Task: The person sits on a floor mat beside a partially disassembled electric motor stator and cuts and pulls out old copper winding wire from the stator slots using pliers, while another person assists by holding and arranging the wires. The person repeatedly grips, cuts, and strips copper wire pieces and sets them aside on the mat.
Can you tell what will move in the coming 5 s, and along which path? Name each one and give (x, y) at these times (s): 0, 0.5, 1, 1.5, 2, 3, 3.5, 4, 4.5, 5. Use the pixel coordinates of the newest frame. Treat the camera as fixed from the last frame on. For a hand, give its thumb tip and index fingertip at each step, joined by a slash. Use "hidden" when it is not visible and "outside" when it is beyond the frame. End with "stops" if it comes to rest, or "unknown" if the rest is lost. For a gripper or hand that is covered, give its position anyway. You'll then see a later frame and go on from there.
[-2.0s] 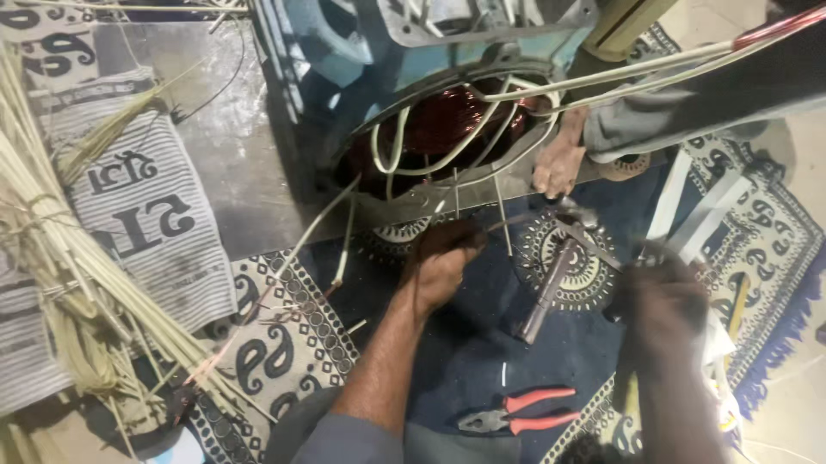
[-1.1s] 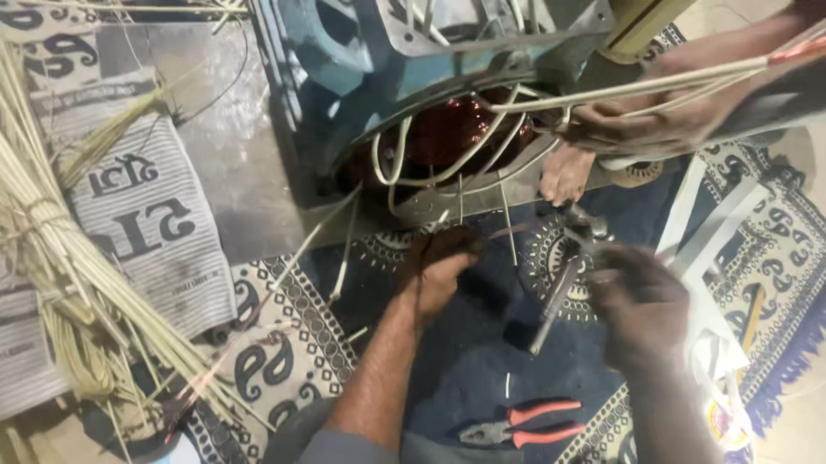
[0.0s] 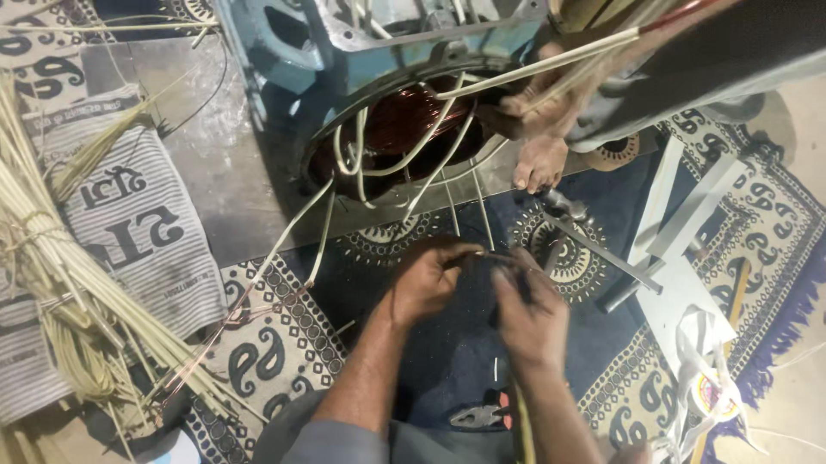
knife with yellow handle: (514, 354) (518, 335) (524, 312) (595, 279) (620, 307) (624, 391) (588, 358) (556, 328) (526, 300) (565, 368)
sleeved copper lead wire: (472, 251) (480, 257) (466, 231) (480, 252) (475, 254) (476, 250) (464, 237) (456, 219) (452, 217) (475, 237)
left hand: (456, 271)/(479, 252) (460, 276)/(489, 251) (459, 263)/(485, 245) (453, 273)/(485, 251) (471, 259)/(483, 255) (474, 256)/(482, 250) (460, 256)/(477, 241) (462, 228)/(472, 219) (461, 237)/(469, 224) (480, 241)/(482, 233)
right hand: (503, 272)/(517, 250) (526, 340)/(539, 309) (475, 260)/(484, 234) (509, 283)/(523, 255) (530, 361)/(530, 351) (535, 377)/(555, 363) (469, 243)/(475, 246) (573, 297)/(558, 286) (472, 224)/(478, 219) (561, 312)/(574, 283)

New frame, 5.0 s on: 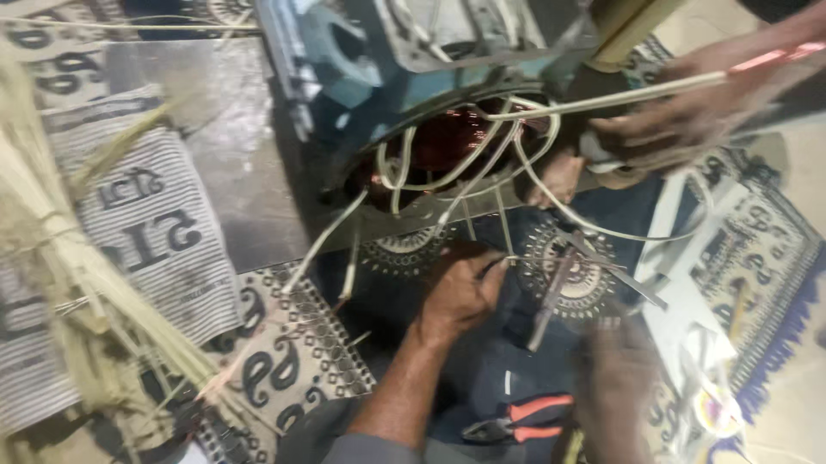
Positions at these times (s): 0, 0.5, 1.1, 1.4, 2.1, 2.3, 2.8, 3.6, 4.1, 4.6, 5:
knife with yellow handle: (587, 393) (579, 366) (528, 352) (609, 392) (593, 410) (516, 363) (564, 358) (671, 348) (618, 317) (578, 295) (563, 262)
sleeved copper lead wire: (497, 259) (506, 267) (498, 266) (502, 265) (503, 265) (496, 267) (504, 264) (487, 274) (473, 254) (455, 231) (454, 252)
left hand: (503, 263)/(504, 255) (502, 275)/(506, 259) (491, 278)/(494, 263) (497, 274)/(506, 267) (497, 276)/(504, 263) (484, 277)/(500, 263) (476, 286)/(506, 263) (483, 285)/(495, 274) (472, 248)/(483, 244) (466, 241)/(462, 236) (459, 267)/(470, 256)
right hand: (582, 336)/(595, 307) (609, 299)/(605, 299) (558, 275)/(549, 285) (638, 320)/(628, 311) (611, 351)/(616, 335) (504, 279)/(517, 272) (601, 315)/(623, 286) (562, 353)/(578, 322) (579, 329)/(572, 308) (499, 300)/(504, 294) (481, 260)/(482, 243)

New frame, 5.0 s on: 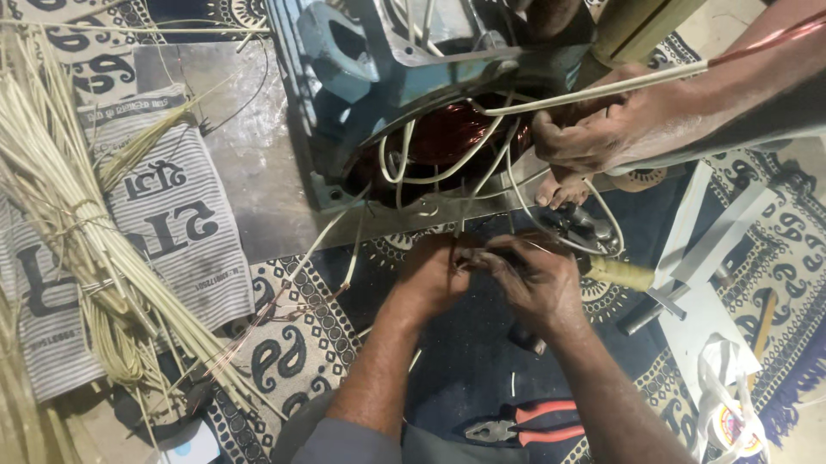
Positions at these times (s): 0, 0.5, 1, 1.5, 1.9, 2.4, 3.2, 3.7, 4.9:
knife with yellow handle: (572, 263) (565, 329) (560, 387) (583, 396) (606, 405) (642, 420) (593, 456) (591, 455) outside
sleeved copper lead wire: (462, 251) (496, 251) (507, 252) (495, 250) (513, 260) (502, 265) (390, 275) (346, 267) (403, 235)
left hand: (468, 266)/(479, 256) (498, 258)/(504, 251) (507, 265)/(514, 249) (485, 283)/(510, 259) (496, 273)/(518, 257) (497, 270)/(513, 255) (359, 282)/(378, 268) (329, 268)/(340, 256) (382, 220)/(393, 216)
right hand: (488, 260)/(490, 242) (549, 266)/(543, 257) (548, 315)/(544, 301) (506, 273)/(509, 263) (563, 329)/(601, 305) (549, 398)/(573, 365) (504, 437)/(501, 413) (501, 440)/(490, 414) (498, 455)/(483, 427)

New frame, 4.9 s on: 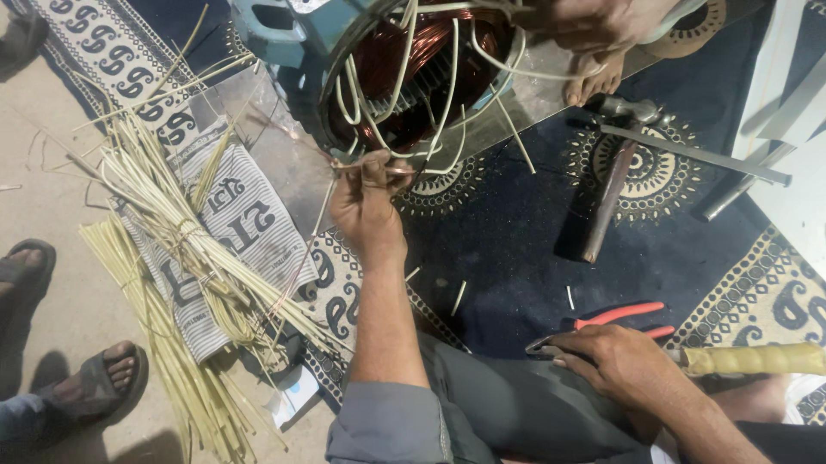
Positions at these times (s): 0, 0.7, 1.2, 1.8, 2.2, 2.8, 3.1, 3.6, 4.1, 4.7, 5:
knife with yellow handle: (669, 360) (657, 348) (653, 349) (663, 343) (642, 259) (622, 181) (630, 184) (690, 231) (631, 237) (581, 247) (586, 252)
sleeved copper lead wire: (398, 171) (402, 176) (403, 173) (443, 236) (492, 242) (510, 203) (520, 202) (530, 199) (521, 192) (516, 188) (527, 188)
left hand: (372, 162)/(385, 157) (357, 165)/(378, 163) (327, 165)/(386, 162) (425, 236)/(432, 236) (491, 257)/(498, 262) (476, 206)/(492, 210) (521, 178)/(528, 186) (528, 180)/(534, 192) (519, 178)/(529, 180) (513, 173)/(527, 171) (518, 166)/(539, 165)
right hand: (558, 362)/(541, 341) (558, 359)/(546, 338) (553, 362)/(549, 339) (558, 342)/(556, 324) (536, 235)/(556, 225) (515, 212)/(525, 204) (526, 212)/(531, 210) (568, 269)/(595, 252) (543, 284)/(543, 269) (515, 202)/(530, 200) (570, 274)/(584, 275)

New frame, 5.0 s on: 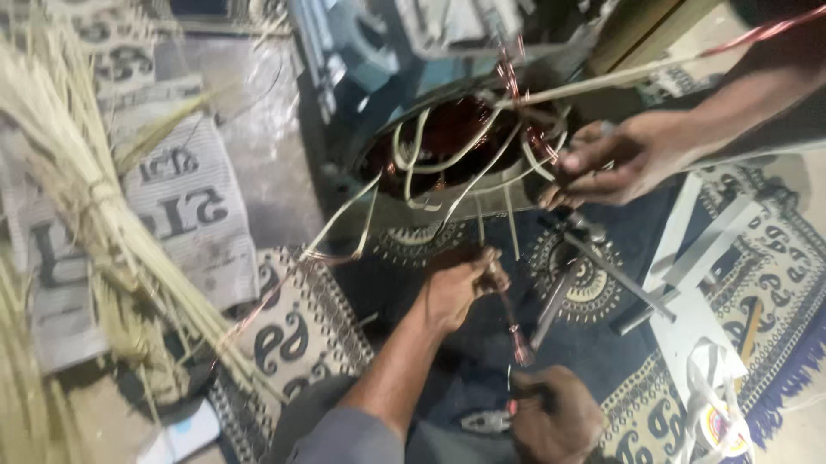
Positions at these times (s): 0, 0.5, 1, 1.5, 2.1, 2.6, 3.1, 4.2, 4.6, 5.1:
knife with yellow handle: (537, 345) (547, 357) (529, 316) hidden hidden hidden hidden (643, 357) (594, 311) (594, 272)
sleeved copper lead wire: (493, 268) (495, 259) (493, 256) (486, 257) (495, 264) (491, 261) (482, 263) (477, 258) (488, 242) (484, 256)
left hand: (493, 247)/(508, 251) (494, 249)/(501, 255) (487, 247)/(493, 251) (492, 254)/(496, 255) (492, 253)/(487, 262) (493, 257)/(491, 265) (481, 257)/(487, 260) (480, 252)/(490, 244) (478, 243)/(490, 234) (483, 258)/(493, 249)
right hand: (523, 363)/(534, 367) (503, 300)/(519, 280) (496, 287)/(506, 257) (511, 269)/(517, 276) (512, 327)/(524, 317) (659, 323)/(657, 325) (554, 293)/(555, 278) (541, 367)/(555, 343) (513, 293)/(517, 265) (507, 273)/(501, 249)

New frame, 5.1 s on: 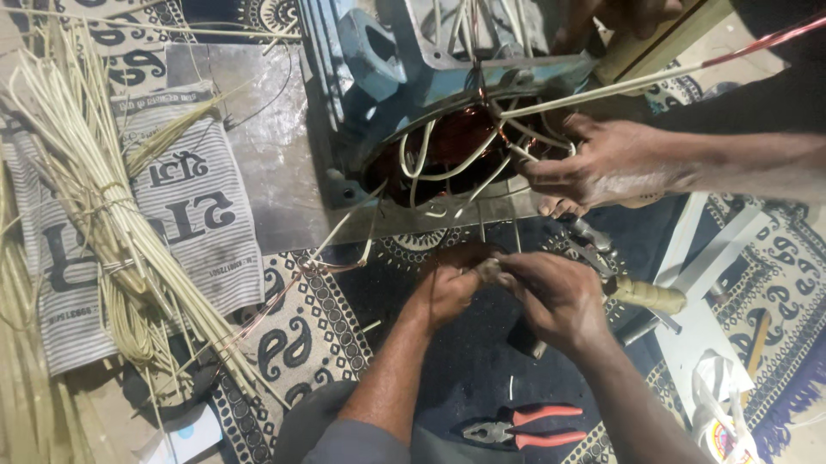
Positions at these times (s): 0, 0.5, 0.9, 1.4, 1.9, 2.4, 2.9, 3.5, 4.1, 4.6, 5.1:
knife with yellow handle: (600, 285) (591, 307) (584, 310) (575, 315) (585, 353) (596, 390) (606, 425) (567, 390) (553, 383) stops
sleeved copper lead wire: (489, 266) (486, 267) (495, 258) (492, 262) (498, 272) (498, 269) (445, 250) (372, 275) (442, 277) (462, 257) (462, 257)
left hand: (488, 268)/(498, 258) (485, 265)/(495, 255) (496, 268)/(497, 263) (492, 269)/(501, 261) (496, 272)/(504, 269) (498, 271)/(501, 264) (443, 259)/(441, 248) (349, 284)/(366, 274) (453, 344)/(421, 296) (393, 320)/(365, 286) (361, 286)/(320, 218)
right hand: (512, 283)/(507, 259) (513, 296)/(514, 265) (602, 322)/(603, 306) (506, 281)/(502, 265) (558, 309)/(564, 291) (558, 355)/(572, 328) (530, 413)/(524, 379) (564, 381)/(561, 372) (502, 408)/(476, 378) (439, 439)/(437, 409) (424, 460)/(437, 412)

